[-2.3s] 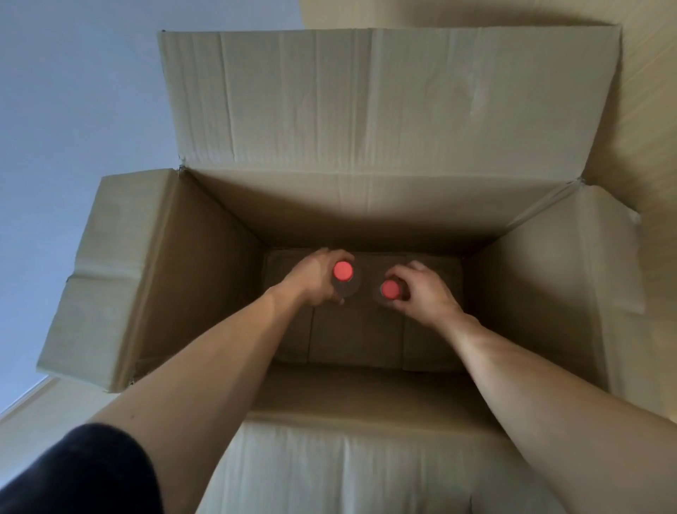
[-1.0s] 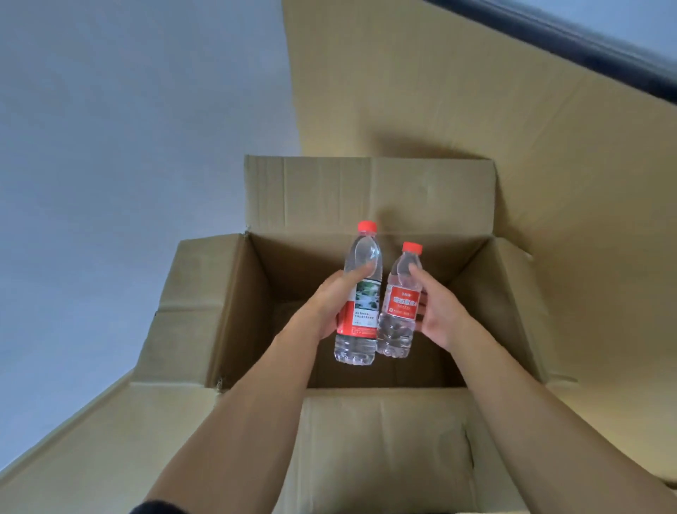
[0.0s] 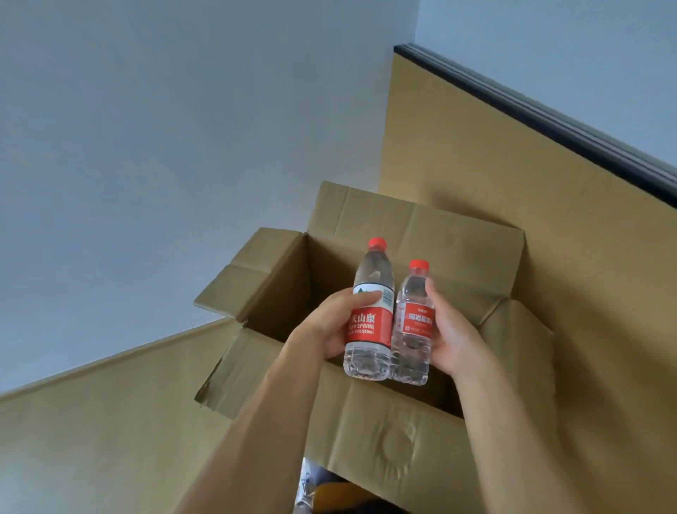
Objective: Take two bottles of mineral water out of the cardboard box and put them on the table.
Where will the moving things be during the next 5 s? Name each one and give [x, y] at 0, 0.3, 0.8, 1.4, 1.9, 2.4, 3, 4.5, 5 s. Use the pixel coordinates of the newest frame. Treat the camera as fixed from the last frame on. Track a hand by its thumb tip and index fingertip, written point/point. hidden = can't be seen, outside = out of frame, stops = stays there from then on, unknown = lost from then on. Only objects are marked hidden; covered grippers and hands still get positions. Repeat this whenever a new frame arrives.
tall red-capped water bottle with red and white label: [370, 312] [369, 299] [342, 286] [297, 262] [317, 278] [157, 418] outside outside outside
small red-capped water bottle with red label: [414, 324] [416, 319] [414, 313] [399, 283] [418, 278] [241, 404] outside outside outside
left hand: [382, 301]/[381, 302] [381, 282]/[378, 282] [358, 279]/[352, 262] [320, 244]/[309, 229] [334, 226]/[334, 237] [116, 402]/[166, 355] outside unknown
right hand: [420, 280]/[396, 302] [417, 275]/[399, 289] [404, 271]/[394, 277] [388, 233]/[376, 244] [396, 219]/[381, 244] [144, 399]/[188, 381] outside unknown

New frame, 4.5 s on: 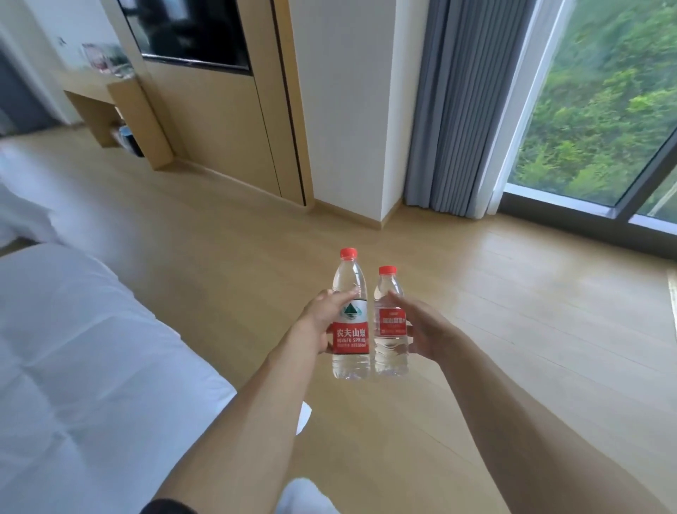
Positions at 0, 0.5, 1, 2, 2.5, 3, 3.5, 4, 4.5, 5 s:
tall red-capped water bottle with red and white label: [350, 316] [368, 260] [361, 193] [316, 144] [277, 128] [220, 123] [166, 119] [133, 123] [77, 125] [47, 125]
small red-capped water bottle with red label: [390, 322] [403, 269] [383, 202] [332, 145] [294, 127] [237, 121] [183, 119] [147, 121] [96, 121] [67, 125]
left hand: [362, 292]/[352, 299] [379, 241]/[376, 256] [370, 175]/[372, 190] [317, 128]/[318, 143] [276, 113]/[277, 125] [217, 108]/[219, 122] [160, 105]/[159, 118] [125, 110]/[122, 124] [70, 112]/[67, 125] [40, 113]/[38, 125]
right hand: [384, 294]/[376, 309] [398, 245]/[394, 260] [380, 183]/[378, 193] [325, 132]/[325, 143] [285, 116]/[286, 125] [227, 110]/[229, 119] [171, 108]/[172, 117] [135, 112]/[136, 121] [83, 112]/[85, 120] [53, 115]/[57, 123]

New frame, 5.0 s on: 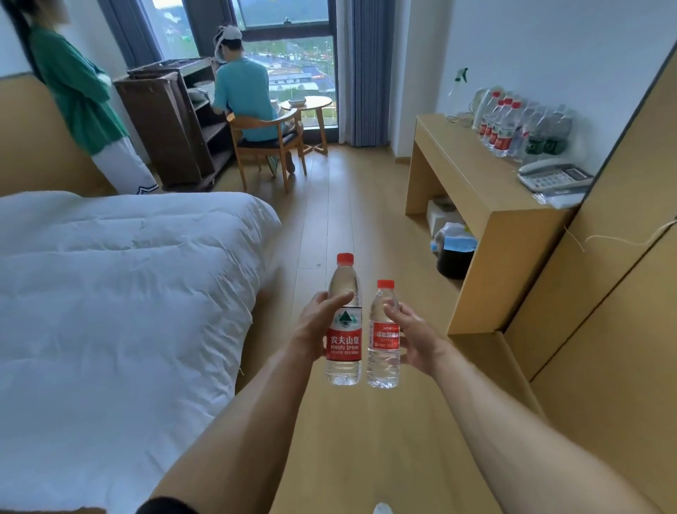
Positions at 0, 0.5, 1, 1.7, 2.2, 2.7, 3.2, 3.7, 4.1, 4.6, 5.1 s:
tall red-capped water bottle with red and white label: [344, 322] [355, 234] [354, 180] [334, 128] [332, 104] [342, 96] [333, 84] [342, 76] [365, 60] [400, 52] [425, 50]
small red-capped water bottle with red label: [385, 336] [389, 231] [376, 174] [348, 119] [346, 95] [351, 84] [340, 72] [350, 69] [372, 57] [402, 53] [420, 50]
left hand: [355, 296]/[342, 297] [368, 198]/[354, 210] [362, 149]/[354, 157] [338, 100]/[333, 108] [337, 79]/[332, 86] [345, 74]/[341, 76] [335, 69]/[333, 66] [344, 65]/[343, 58] [365, 46]/[363, 43] [401, 35]/[402, 33] [427, 33]/[430, 31]
right hand: [382, 305]/[382, 305] [386, 206]/[382, 213] [374, 154]/[373, 163] [347, 104]/[346, 110] [344, 82]/[343, 89] [347, 73]/[350, 82] [337, 66]/[342, 70] [348, 68]/[351, 65] [369, 56]/[373, 53] [399, 52]/[407, 48] [420, 49]/[425, 46]

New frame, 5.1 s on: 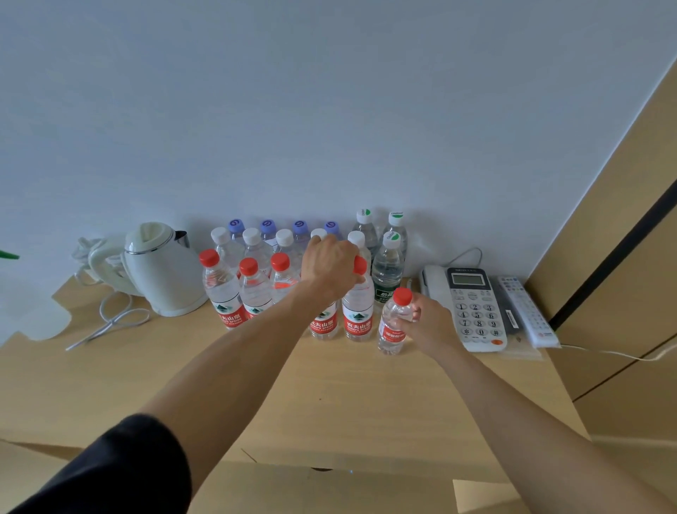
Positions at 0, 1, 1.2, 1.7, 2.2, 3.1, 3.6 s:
tall red-capped water bottle with red and white label: [359, 302] [375, 310] [370, 312] [367, 313] [356, 309] [345, 310] [342, 305]
small red-capped water bottle with red label: [395, 323] [404, 321] [400, 324] [398, 323] [386, 317] [375, 316] [373, 311]
left hand: [363, 271]/[351, 258] [386, 281]/[371, 267] [382, 284]/[369, 270] [377, 288]/[363, 266] [323, 273]/[325, 270] [349, 279]/[343, 264] [342, 272]/[342, 258]
right hand: [390, 321]/[397, 304] [400, 322]/[413, 306] [396, 325]/[409, 309] [393, 325]/[406, 309] [382, 318]/[394, 302] [369, 317]/[381, 300] [368, 313]/[379, 296]

